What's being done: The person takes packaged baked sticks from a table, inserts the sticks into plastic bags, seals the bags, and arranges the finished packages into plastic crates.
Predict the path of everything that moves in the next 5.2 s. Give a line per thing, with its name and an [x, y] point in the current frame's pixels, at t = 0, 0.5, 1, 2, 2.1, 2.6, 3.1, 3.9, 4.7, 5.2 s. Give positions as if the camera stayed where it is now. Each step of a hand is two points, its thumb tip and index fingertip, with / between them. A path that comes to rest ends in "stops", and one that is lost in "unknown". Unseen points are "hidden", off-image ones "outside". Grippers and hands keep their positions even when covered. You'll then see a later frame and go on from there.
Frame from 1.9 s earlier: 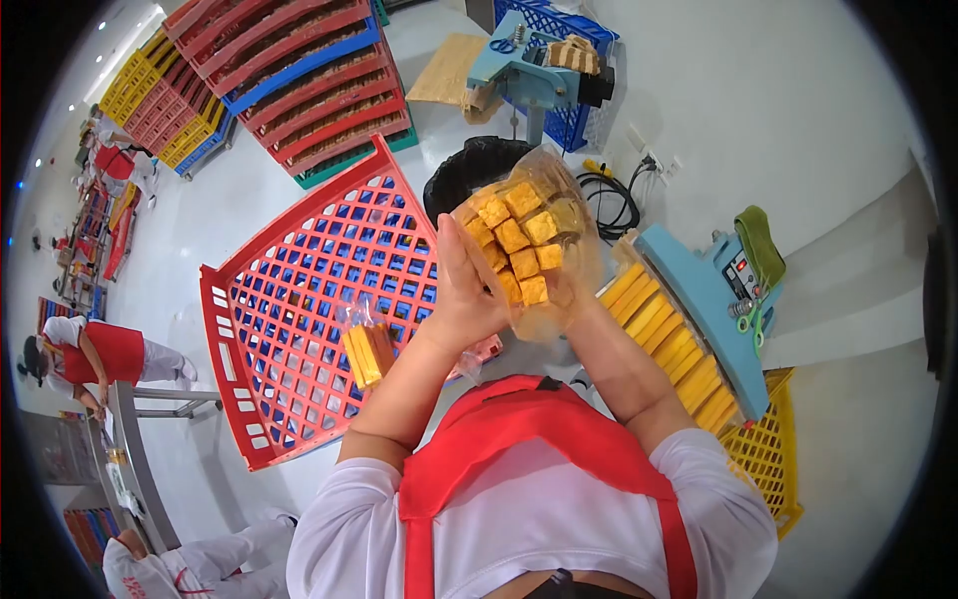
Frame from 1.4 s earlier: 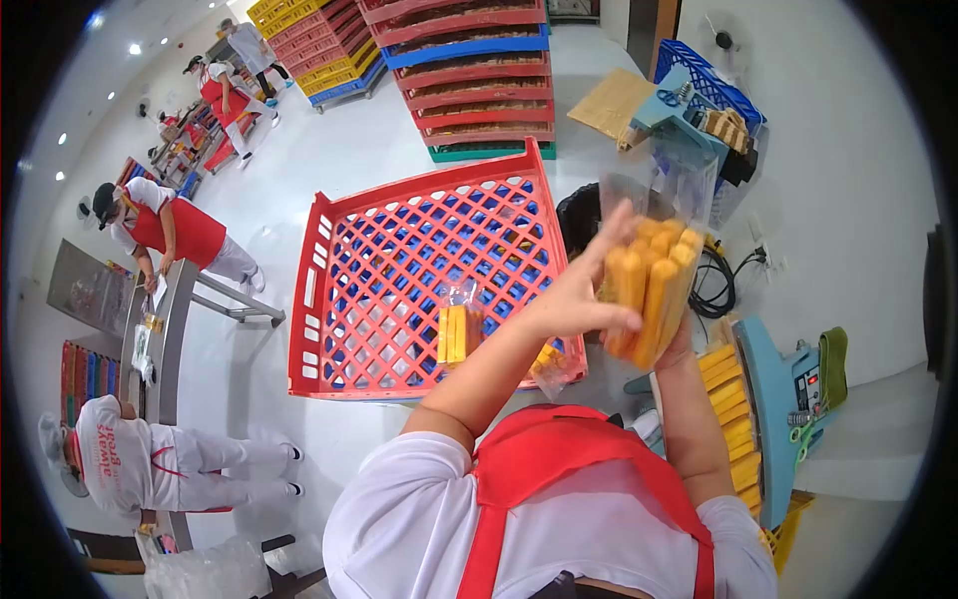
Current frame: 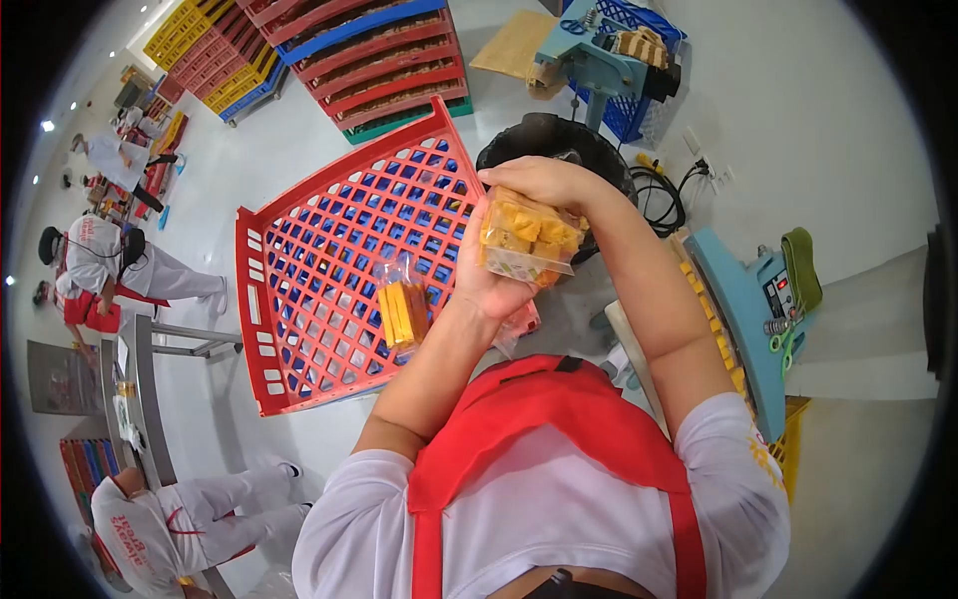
clear bag of yellow baked sticks: [530, 237] [488, 204] [485, 212] [486, 207] [507, 235] [478, 239] [434, 286] [491, 280] stops
clear bag of yellow baked sticks: [398, 313] [398, 313] [398, 313] [398, 313] [398, 313] [398, 313] [398, 313] [390, 295] [540, 253] [481, 230]
left hand: [487, 201]/[538, 187] [440, 182]/[509, 156] [506, 274]/[457, 146] [431, 183]/[481, 159] [451, 184]/[493, 166] [446, 210]/[486, 201] [399, 261]/[414, 254] [406, 307]/[364, 286] [543, 292]/[483, 193] [449, 251]/[452, 184]
right hand: [483, 176]/[491, 200] [583, 124]/[564, 110] [560, 186]/[492, 189] [470, 185]/[461, 119] [448, 161]/[447, 140] [458, 152]/[472, 123] [425, 225]/[446, 229] [511, 301]/[509, 302] [546, 205]/[505, 206] [544, 218]/[502, 232]

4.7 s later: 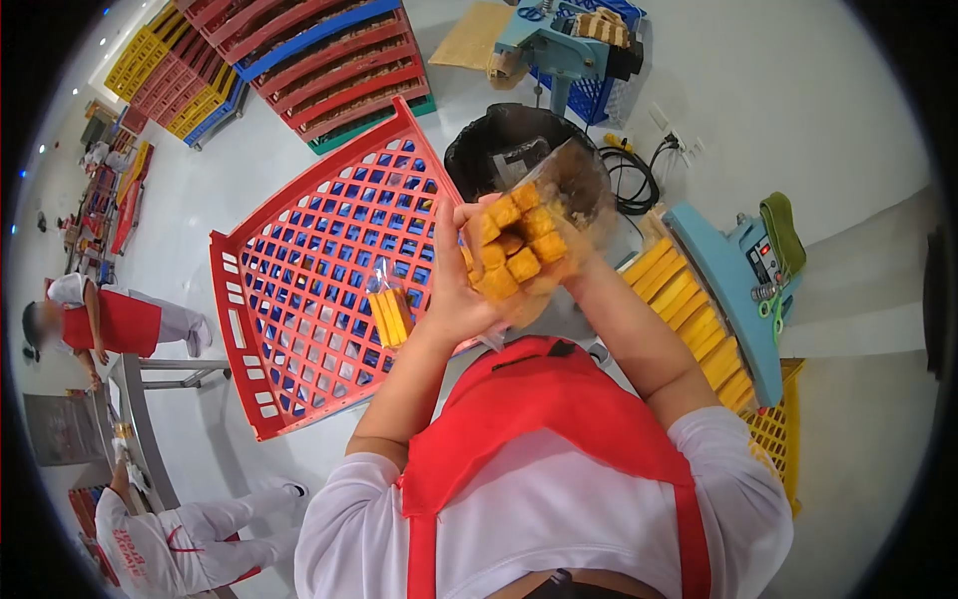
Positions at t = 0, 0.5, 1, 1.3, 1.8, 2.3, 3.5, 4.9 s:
clear bag of yellow baked sticks: [518, 244] [454, 226] [471, 191] [459, 200] [493, 255] [503, 232] [463, 248] [481, 287]
left hand: [525, 284]/[453, 189] [423, 252]/[421, 183] [463, 214]/[431, 163] [518, 246]/[456, 182] [511, 281]/[460, 202] [488, 266]/[484, 201] [415, 228]/[459, 217] [423, 259]/[453, 251]
right hand: [519, 195]/[477, 199] [518, 208]/[477, 227] [525, 206]/[488, 196] [506, 237]/[496, 181] [513, 237]/[500, 189] [572, 237]/[573, 196] [586, 276]/[550, 239] [544, 321]/[520, 241]

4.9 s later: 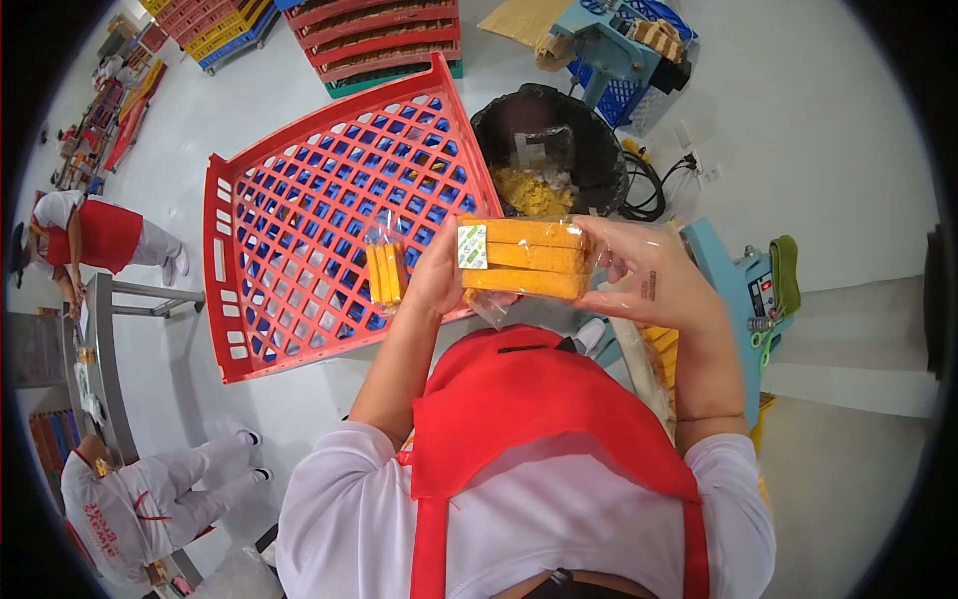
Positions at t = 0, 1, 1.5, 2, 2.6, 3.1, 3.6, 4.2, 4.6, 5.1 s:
clear bag of yellow baked sticks: [524, 258] [537, 257] [529, 250] [508, 233] [561, 226] [550, 201] [543, 202] [554, 153] [581, 239] [573, 194]
left hand: [452, 217]/[486, 215] [462, 226]/[484, 225] [438, 211]/[479, 209] [463, 223]/[479, 200] [560, 277]/[544, 161] [501, 163]/[557, 151] [490, 171]/[547, 155] [571, 209]/[487, 96] [585, 291]/[543, 147] [572, 207]/[499, 105]
right hand: [588, 305]/[583, 219] [607, 305]/[601, 221] [602, 297]/[596, 218] [598, 273]/[584, 204] [580, 182]/[604, 181] [505, 129]/[485, 128] [499, 110]/[478, 113] [605, 184]/[572, 148] [602, 207]/[576, 167] [606, 218]/[559, 185]

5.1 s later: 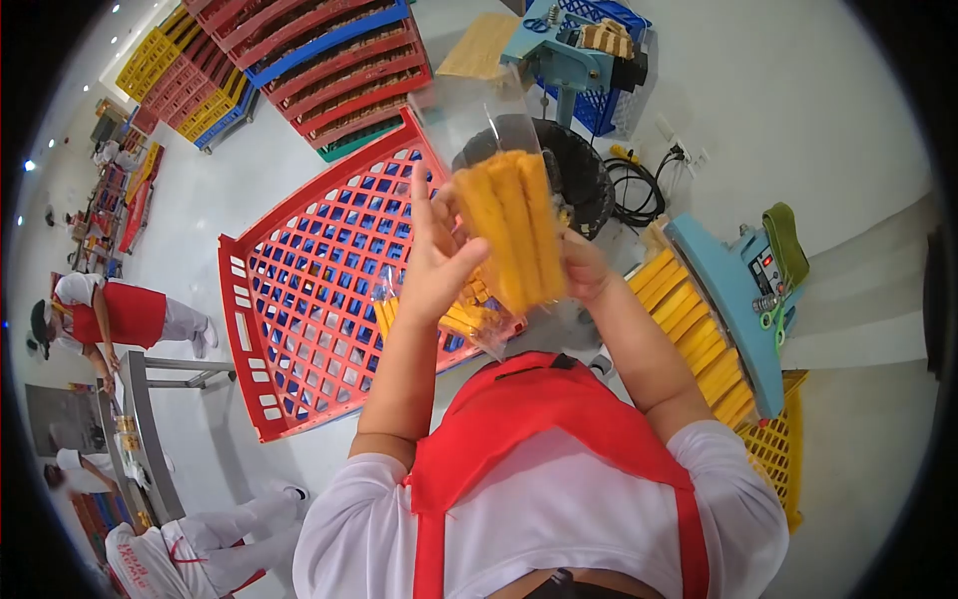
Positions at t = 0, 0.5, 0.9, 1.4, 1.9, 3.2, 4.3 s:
clear bag of yellow baked sticks: [510, 229] [513, 266] [470, 255] [376, 316] [402, 234] hidden hidden
clear bag of yellow baked sticks: [386, 316] [386, 316] [386, 316] [389, 320] [392, 324] [398, 228] [444, 226]
left hand: [499, 245]/[428, 165] [461, 236]/[508, 223] [423, 245]/[462, 224] [376, 268]/[398, 243] [380, 315]/[369, 319] [423, 269]/[376, 215] [425, 292]/[403, 206]
right hand: [549, 244]/[506, 221] [491, 174]/[451, 162] [450, 210]/[426, 226] [387, 168]/[364, 166] [424, 217]/[418, 214] [425, 259]/[412, 202] [480, 207]/[435, 221]

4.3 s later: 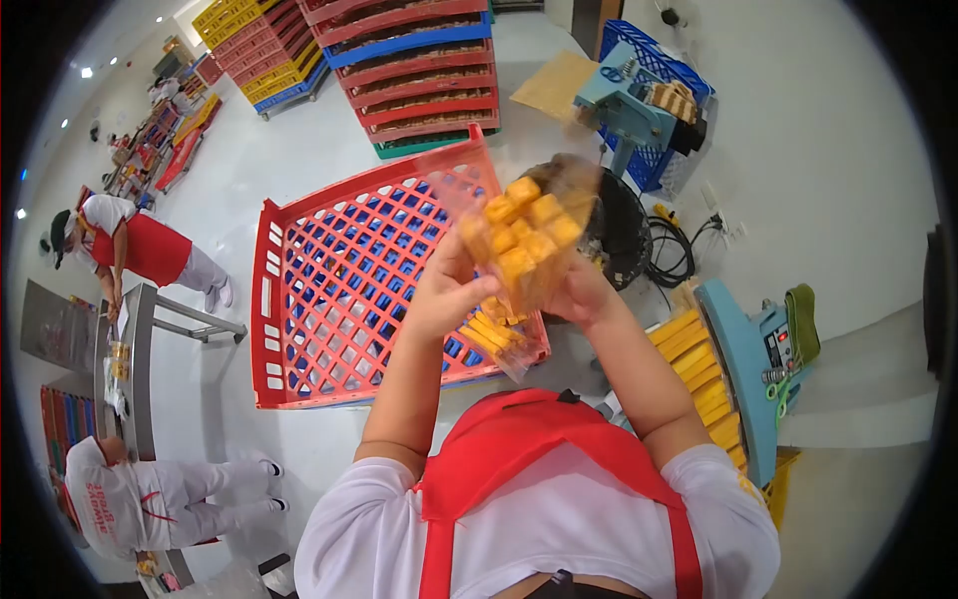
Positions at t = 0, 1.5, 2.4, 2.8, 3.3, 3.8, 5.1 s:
clear bag of yellow baked sticks: [521, 240] [503, 255] [518, 291] [521, 270] [526, 281] [445, 335] hidden
left hand: [495, 293]/[485, 213] [521, 295]/[454, 213] [467, 266]/[514, 245] [487, 259]/[524, 252] [489, 262]/[530, 255] [434, 351]/[444, 317] [579, 308]/[579, 315]
right hand: [549, 231]/[504, 235] [540, 266]/[516, 212] [528, 236]/[508, 193] [519, 228]/[485, 239] [528, 230]/[491, 243] [546, 268]/[534, 256] [678, 366]/[670, 370]

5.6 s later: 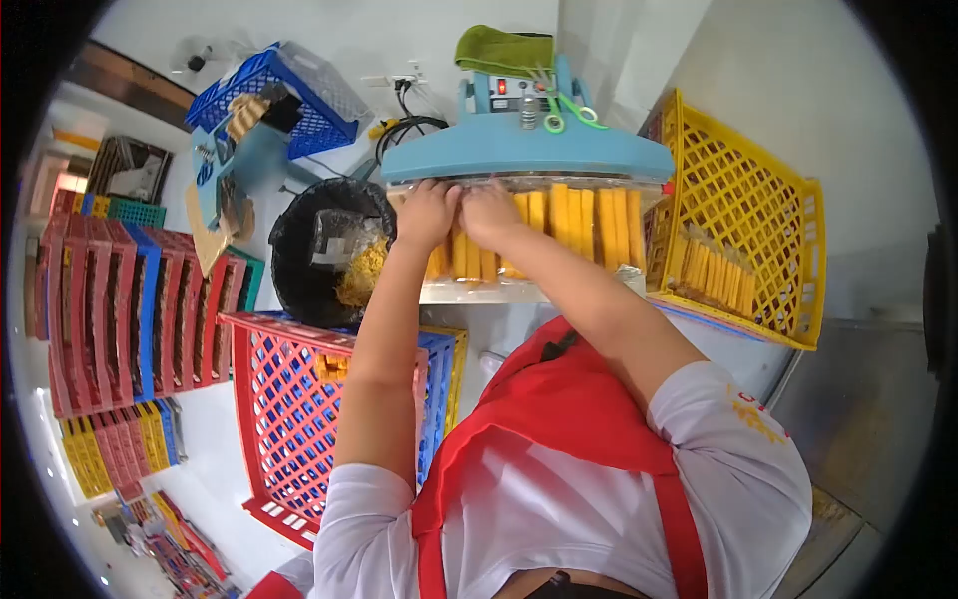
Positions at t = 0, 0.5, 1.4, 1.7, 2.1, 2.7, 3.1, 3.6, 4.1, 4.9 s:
sealed pack of yellow sticks: [434, 258] [428, 240] [417, 247] [414, 248] [474, 247] [467, 252] [425, 289] [787, 300] stops
sealed pack of yellow sticks: [621, 228] [621, 228] [612, 224] [619, 227] [554, 218] [523, 233] [507, 270] [796, 298] stops
left hand: [459, 193]/[453, 182] [423, 224]/[400, 205] [413, 237]/[418, 232] [399, 236]/[409, 230] [470, 235]/[466, 218] [430, 211]/[469, 213] [375, 252]/[415, 242] [775, 260]/[767, 253] [784, 273]/[785, 284] [791, 297]/[783, 280]
right hand: [464, 211]/[471, 205] [506, 221]/[511, 195] [607, 224]/[621, 195] [613, 253]/[643, 205] [552, 252]/[584, 189] [531, 207]/[529, 214] [496, 259]/[527, 229] [811, 305]/[805, 269] [802, 297]/[794, 291] [802, 303]/[801, 297]

